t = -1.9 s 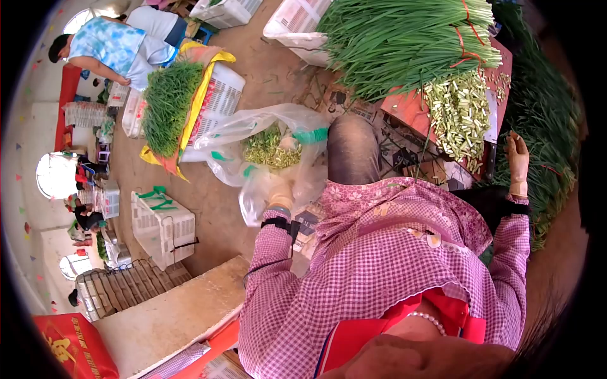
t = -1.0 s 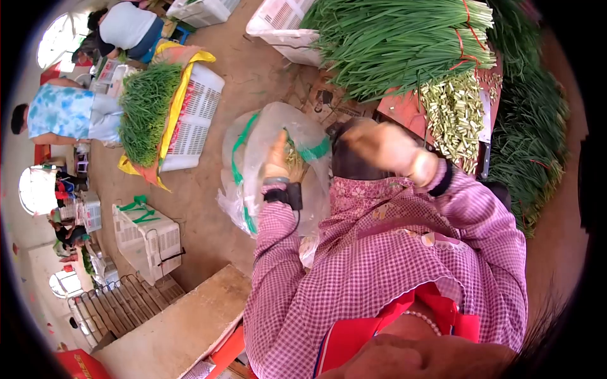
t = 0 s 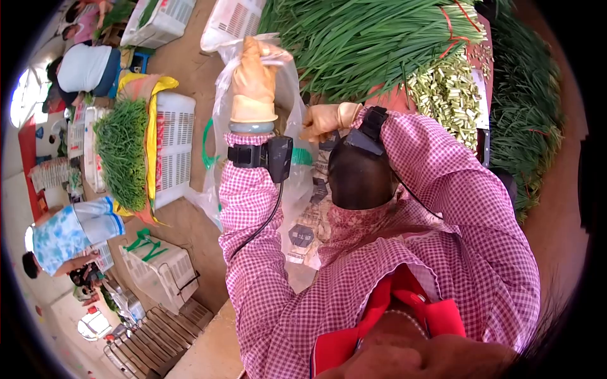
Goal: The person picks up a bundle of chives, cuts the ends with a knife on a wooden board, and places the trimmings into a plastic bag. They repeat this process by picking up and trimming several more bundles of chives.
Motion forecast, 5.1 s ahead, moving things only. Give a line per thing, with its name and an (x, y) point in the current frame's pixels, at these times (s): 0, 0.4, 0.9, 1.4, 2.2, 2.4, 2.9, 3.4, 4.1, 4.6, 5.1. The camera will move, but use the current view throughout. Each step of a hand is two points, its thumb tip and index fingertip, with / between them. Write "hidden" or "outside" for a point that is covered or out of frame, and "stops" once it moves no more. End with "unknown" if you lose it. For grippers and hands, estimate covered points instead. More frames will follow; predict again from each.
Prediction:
clear plastic bag with green print: (285, 142) (297, 119) (307, 126) (268, 116) (293, 131) (292, 135) (286, 136) stops
cleaver with black handle: (482, 112) (482, 112) (482, 112) (482, 112) (482, 112) (482, 112) (482, 112) (482, 112) (480, 104) (476, 120) (486, 131)
handful of chive trimmings: (446, 99) (446, 99) (446, 99) (446, 99) (446, 99) (446, 99) (446, 99) (446, 99) (446, 99) (463, 99) (474, 106)
left hand: (271, 44)/(270, 50) (282, 15)/(296, 22) (304, 66)/(306, 71) (339, 44)/(338, 48) (266, 190)/(224, 181) (288, 212)/(261, 203) (266, 196)/(246, 194) (384, 127)/(382, 110) (458, 135)/(478, 109) (477, 103)/(479, 81) (488, 103)/(488, 91)
right hand: (302, 137)/(310, 138) (324, 130)/(316, 120) (376, 154)/(372, 150) (414, 152)/(409, 145) (411, 153)/(405, 147) (410, 152)/(406, 147) (450, 157)/(443, 149) (464, 152)/(487, 133) (482, 136)/(490, 131) (483, 121)/(478, 122) (489, 130)/(485, 133)

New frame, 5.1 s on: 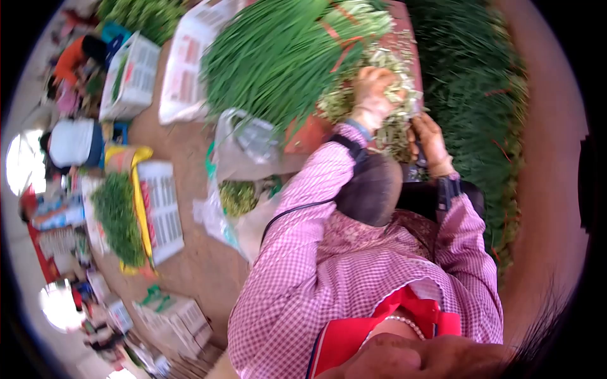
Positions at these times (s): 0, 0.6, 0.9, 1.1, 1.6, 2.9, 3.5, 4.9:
cleaver with black handle: (415, 118) (297, 212) (244, 186) (302, 120) (434, 133) (387, 138) (270, 210) (422, 52)
handful of chive trimmings: (394, 99) (263, 183) (237, 200) (237, 200) (237, 200) (237, 200) hidden hidden
handful of chive trimmings: hidden (375, 111) (375, 111) (375, 111) (375, 111) (368, 101) (240, 169) (242, 195)
left hand: (402, 90)/(396, 79) (262, 183)/(250, 176) (210, 196)/(212, 193) (219, 180)/(224, 175) (400, 165)/(374, 119) (387, 114)/(377, 97) (240, 172)/(230, 164) (354, 121)/(322, 108)
right hand: (414, 116)/(411, 121) (282, 206)/(285, 207) (267, 202)/(263, 189) (348, 171)/(343, 163) (447, 158)/(444, 163) (387, 147)/(385, 151) (259, 218)/(263, 212) (437, 68)/(434, 71)

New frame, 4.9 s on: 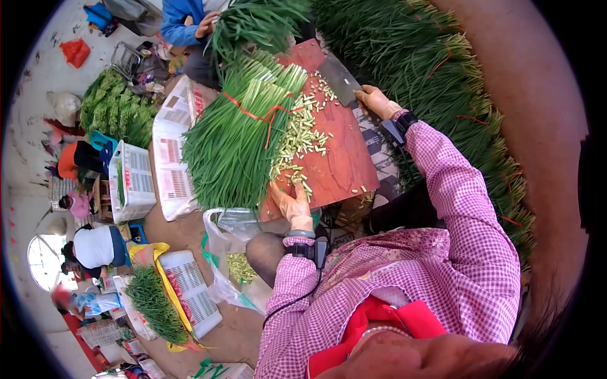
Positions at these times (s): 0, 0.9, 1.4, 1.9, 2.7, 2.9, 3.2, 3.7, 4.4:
cleaver with black handle: (340, 81) (339, 101) (336, 66) (323, 117) (318, 176) (320, 196) (292, 226) (213, 248) (349, 161)
handful of chive trimmings: (300, 140) (300, 140) (300, 140) (301, 141) (295, 159) (293, 167) (257, 192) (239, 271) (239, 271)
left hand: (299, 179)/(272, 179) (294, 165)/(270, 162) (294, 165)/(270, 163) (294, 162)/(267, 161) (302, 160)/(281, 154) (303, 166)/(283, 161) (264, 199)/(241, 194) (210, 273)/(212, 270) (310, 211)/(294, 204)
right hand: (355, 90)/(355, 95) (360, 112)/(360, 116) (350, 71)/(352, 77) (344, 126)/(346, 131) (318, 180)/(321, 184) (317, 192)/(318, 195) (289, 227)/(290, 230) (246, 261)/(243, 253) (362, 179)/(362, 183)

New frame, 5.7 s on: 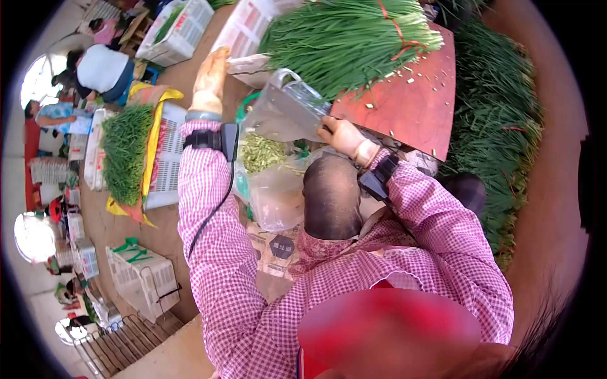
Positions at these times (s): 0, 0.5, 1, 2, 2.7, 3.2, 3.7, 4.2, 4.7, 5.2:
clear plastic bag with green print: (273, 152) (272, 143) (265, 157) (271, 151) (271, 151) (271, 151) (269, 153) (273, 164) (234, 230) (255, 155)
cleaver with black handle: (302, 104) (403, 96) (401, 108) (400, 109) (400, 111) (402, 110) (401, 110) (398, 105) (405, 115) (405, 115)
left hand: (222, 50)/(228, 50) (293, 181)/(287, 153) (271, 184)/(267, 171) (223, 177)/(219, 165) (214, 210)/(201, 188) (262, 212)/(252, 194) (252, 218)/(252, 211) (191, 257)/(192, 251) (182, 261)/(182, 262) (337, 127)/(335, 117)
right hand: (322, 130)/(325, 126) (413, 127)/(416, 111) (415, 138)/(413, 120) (415, 140)/(413, 123) (416, 143)/(414, 128) (421, 141)/(421, 127) (421, 139)/(427, 120) (415, 115)/(420, 98) (433, 117)/(435, 107) unknown

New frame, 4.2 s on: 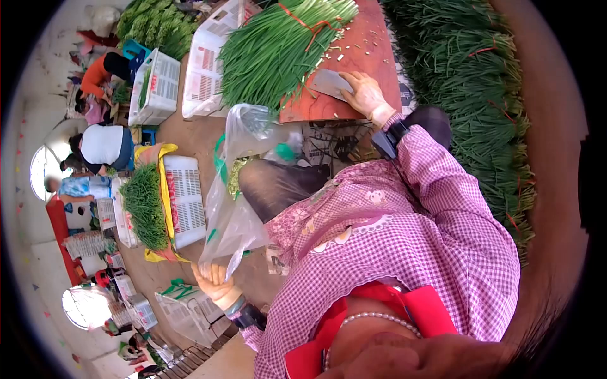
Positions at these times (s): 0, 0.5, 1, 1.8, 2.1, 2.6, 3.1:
clear plastic bag with green print: (237, 180) (226, 240) (221, 179) (221, 179) (221, 179) hidden hidden
cleaver with black handle: (333, 85) (345, 91) stops
left hand: (195, 267)/(194, 261) (192, 272)/(194, 274) (271, 133)/(268, 125) (302, 103)/(301, 95) (312, 98)/(311, 91) (312, 88)/(311, 81) (305, 86)/(301, 76)
right hand: (344, 88)/(342, 71) (359, 82)/(358, 72) unknown

